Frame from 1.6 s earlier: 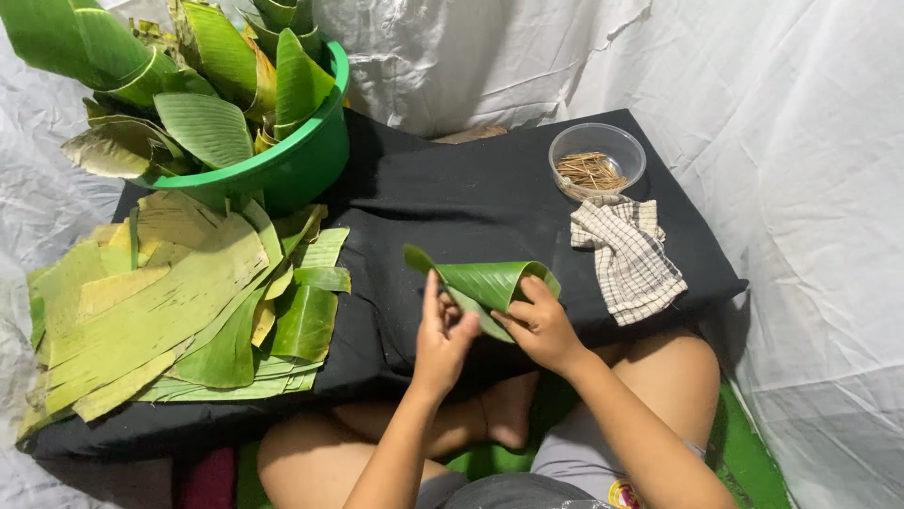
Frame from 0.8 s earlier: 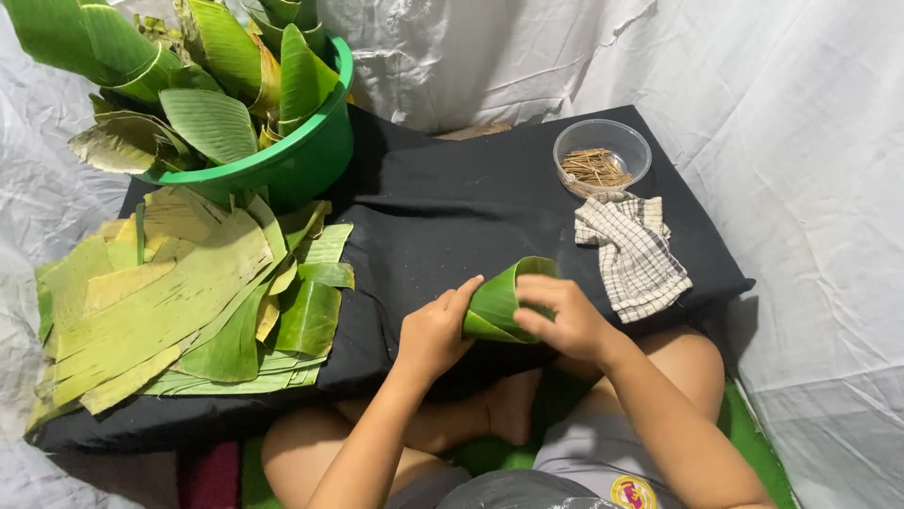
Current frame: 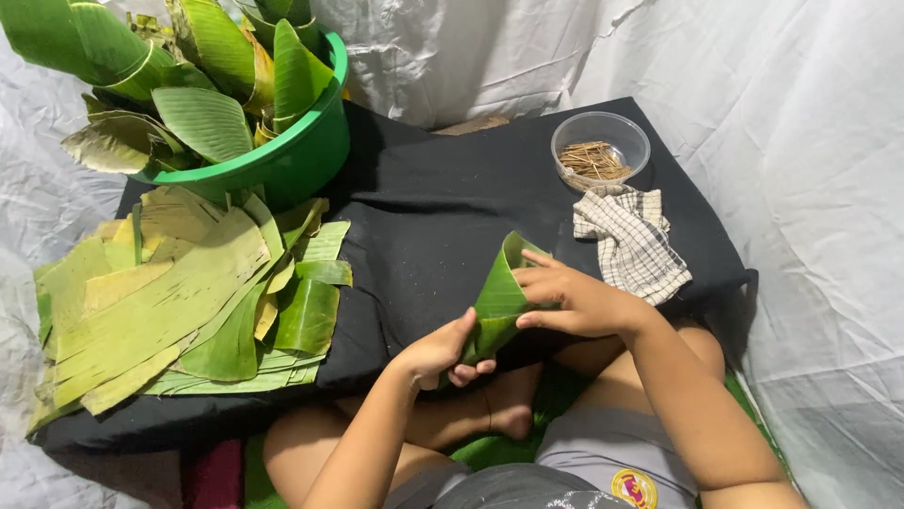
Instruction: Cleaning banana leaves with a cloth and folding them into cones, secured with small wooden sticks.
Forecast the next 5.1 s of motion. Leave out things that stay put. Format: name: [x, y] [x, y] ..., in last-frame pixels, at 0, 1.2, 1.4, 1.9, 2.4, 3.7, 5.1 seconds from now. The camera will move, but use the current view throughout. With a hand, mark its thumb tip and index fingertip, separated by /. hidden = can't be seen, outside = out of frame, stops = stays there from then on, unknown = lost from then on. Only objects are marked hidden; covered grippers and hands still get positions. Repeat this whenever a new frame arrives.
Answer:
rolled banana leaf cone: [496, 303] [523, 277] [520, 278] [506, 253] [518, 221] [526, 132] [535, 117]
left hand: [471, 301]/[504, 321] [488, 323]/[470, 293] [476, 319]/[509, 328] [489, 319]/[487, 294] [513, 297]/[507, 269] [545, 190]/[531, 176] [544, 185]/[535, 165]
right hand: [517, 320]/[501, 311] [500, 316]/[549, 250] [503, 327]/[534, 249] [498, 331]/[548, 232] [540, 298]/[568, 213] [597, 182]/[596, 167] [579, 159]/[589, 157]

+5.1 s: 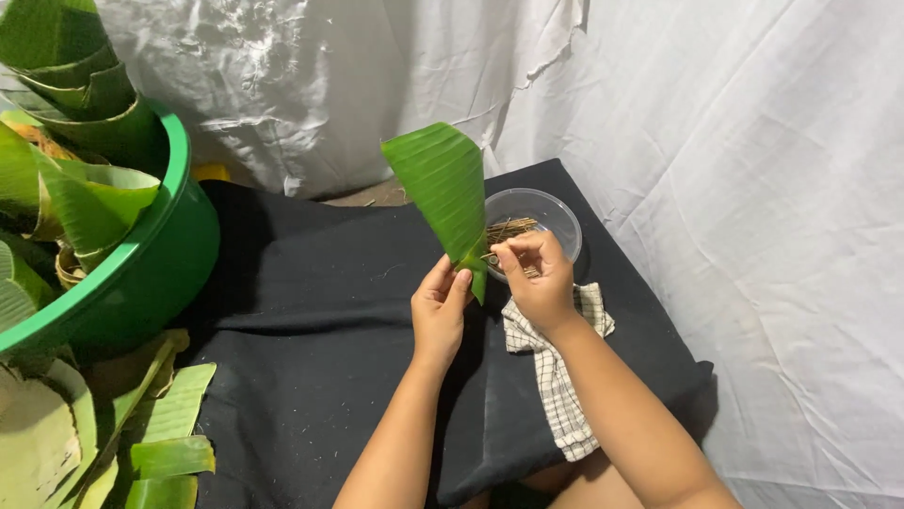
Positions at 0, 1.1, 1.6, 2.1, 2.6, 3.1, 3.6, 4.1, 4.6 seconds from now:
rolled banana leaf cone: [448, 195] [459, 194] [463, 195] [465, 197] [445, 223] [483, 237] [469, 240] [430, 275] [453, 291]
left hand: [465, 274]/[454, 248] [465, 277]/[459, 250] [471, 279]/[465, 250] [472, 281]/[465, 247] [478, 292]/[449, 250] [462, 293]/[468, 248] [460, 284]/[427, 240] [395, 262]/[403, 239] [437, 263]/[432, 240]
right hand: [499, 250]/[511, 247] [500, 253]/[510, 248] [507, 241]/[507, 246] [505, 245]/[511, 228] [492, 264]/[491, 240] [502, 253]/[512, 242] [481, 273]/[477, 273] [467, 298]/[473, 301] [471, 287]/[454, 295]

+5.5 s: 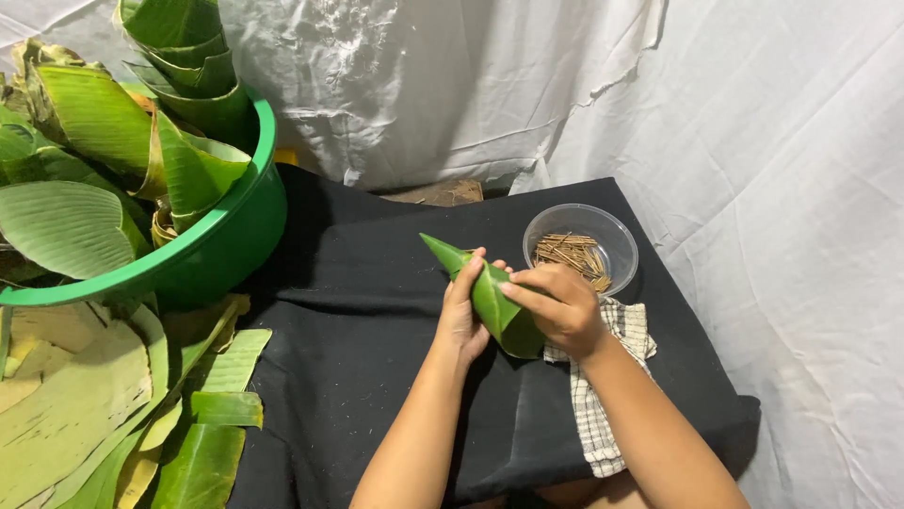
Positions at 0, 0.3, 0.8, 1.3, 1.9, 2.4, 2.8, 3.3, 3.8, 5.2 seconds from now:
rolled banana leaf cone: [494, 297] [474, 288] [478, 287] [475, 292] [463, 295] [103, 222] outside [36, 215] stops
bunch of flat banana leaves: [102, 402] [102, 402] [102, 402] [102, 402] [102, 402] [102, 402] [102, 402] [102, 402] outside outside
left hand: [477, 262]/[481, 248] [441, 253]/[446, 238] [454, 258]/[458, 245] [447, 253]/[462, 243] [451, 285]/[418, 291] [139, 256]/[163, 241] outside/[39, 195] [121, 317]/[117, 298] [145, 378]/[158, 357] [151, 394]/[155, 376]
right hand: [523, 285]/[501, 289] [525, 286]/[508, 280] [517, 287]/[504, 278] [507, 297]/[496, 282] [509, 279]/[467, 255] [220, 219]/[187, 179] [112, 159]/[99, 149] [175, 242]/[176, 203] [229, 348]/[203, 272] [216, 352]/[178, 321]

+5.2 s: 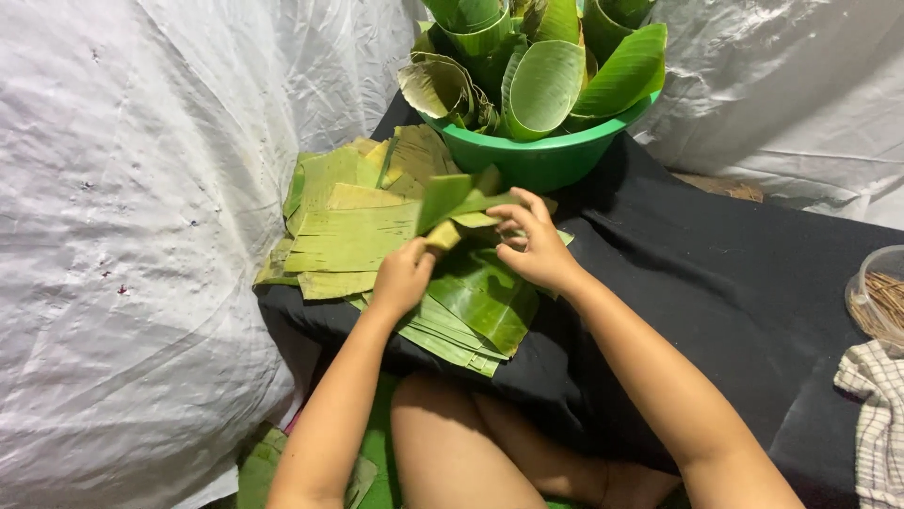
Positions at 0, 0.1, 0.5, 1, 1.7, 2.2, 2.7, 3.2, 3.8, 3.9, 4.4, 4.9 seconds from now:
rectangular banana leaf piece: hidden hidden hidden hidden [485, 293] [485, 293] [511, 264] [555, 265] [727, 381] [729, 387] [781, 398] [781, 398]
checkered cloth: [876, 417] [876, 417] [876, 417] [876, 417] [876, 417] [876, 417] [876, 417] [876, 417] [876, 417] outside outside [647, 347]
bunch of flat banana leaves: [410, 229] [407, 224] [412, 228] [410, 235] [409, 231] [411, 229] [409, 234] [396, 242] [384, 239] stops
left hand: [431, 258]/[434, 247] [417, 247]/[422, 242] [415, 246]/[424, 247] [458, 267]/[467, 267] [443, 244]/[416, 236] [450, 258]/[479, 243] [490, 318]/[460, 266] [504, 281]/[499, 286] [583, 374]/[581, 344] [582, 388]/[585, 348] [596, 399]/[596, 346] [595, 398]/[587, 348]
right hand: [504, 248]/[491, 212] [506, 241]/[502, 196] [484, 244]/[494, 208] [519, 274]/[518, 251] [518, 242]/[524, 208] [528, 263]/[545, 232] [555, 231]/[548, 224] [571, 281]/[578, 251] [816, 381]/[820, 355] [835, 392]/[840, 372] [903, 419]/outside [589, 347]/[593, 308]

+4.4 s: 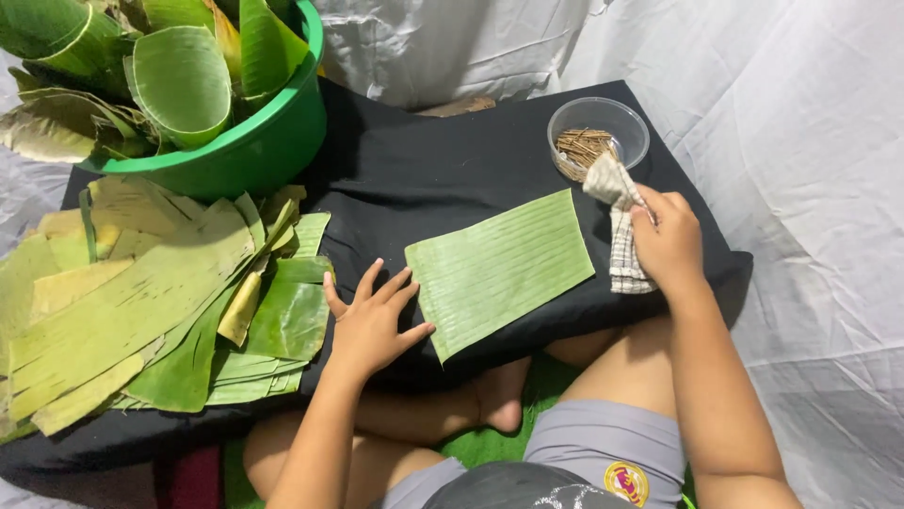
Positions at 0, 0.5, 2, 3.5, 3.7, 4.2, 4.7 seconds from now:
checkered cloth: [626, 223] [438, 268] [577, 238] [644, 248] [654, 249] [654, 249] [647, 244]
left hand: [433, 331]/[415, 286] [432, 331]/[410, 292] [431, 334]/[409, 287] [427, 327]/[454, 302] [411, 288]/[430, 273] [393, 253]/[376, 221] [423, 321]/[404, 283]
right hand: [635, 215]/[631, 192] [417, 289]/[402, 254] [564, 246]/[541, 228] [599, 251]/[591, 218] [571, 273]/[560, 261] [549, 204]/[553, 194] [630, 243]/[631, 218]

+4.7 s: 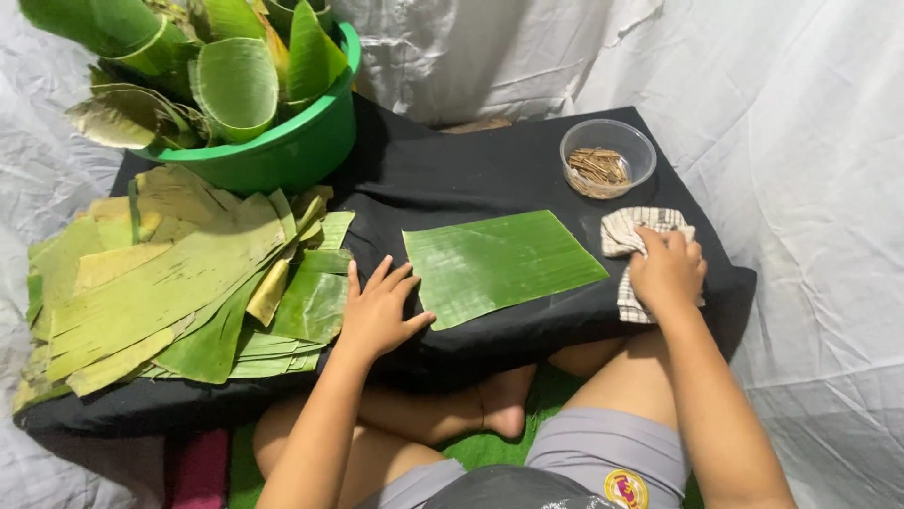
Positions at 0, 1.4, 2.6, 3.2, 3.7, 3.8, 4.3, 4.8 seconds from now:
rectangular banana leaf piece: [500, 266] [500, 266] [500, 266] [538, 252] [505, 288] [500, 295] [493, 296] [491, 275]
checkered cloth: [648, 257] [536, 238] [669, 241] stops
left hand: [431, 317]/[415, 281] [434, 322]/[419, 288] [479, 319]/[470, 293] [459, 281]/[472, 268] [446, 287]/[445, 280] [443, 288]/[441, 280] [436, 287]/[433, 281] [430, 264]/[436, 243]
right hand: [633, 258]/[635, 234] [517, 234]/[517, 220] [596, 268]/[580, 243] [613, 230]/[614, 210] [542, 212]/[536, 200] [542, 221]/[537, 209] [513, 269]/[519, 270] [513, 314]/[512, 303]

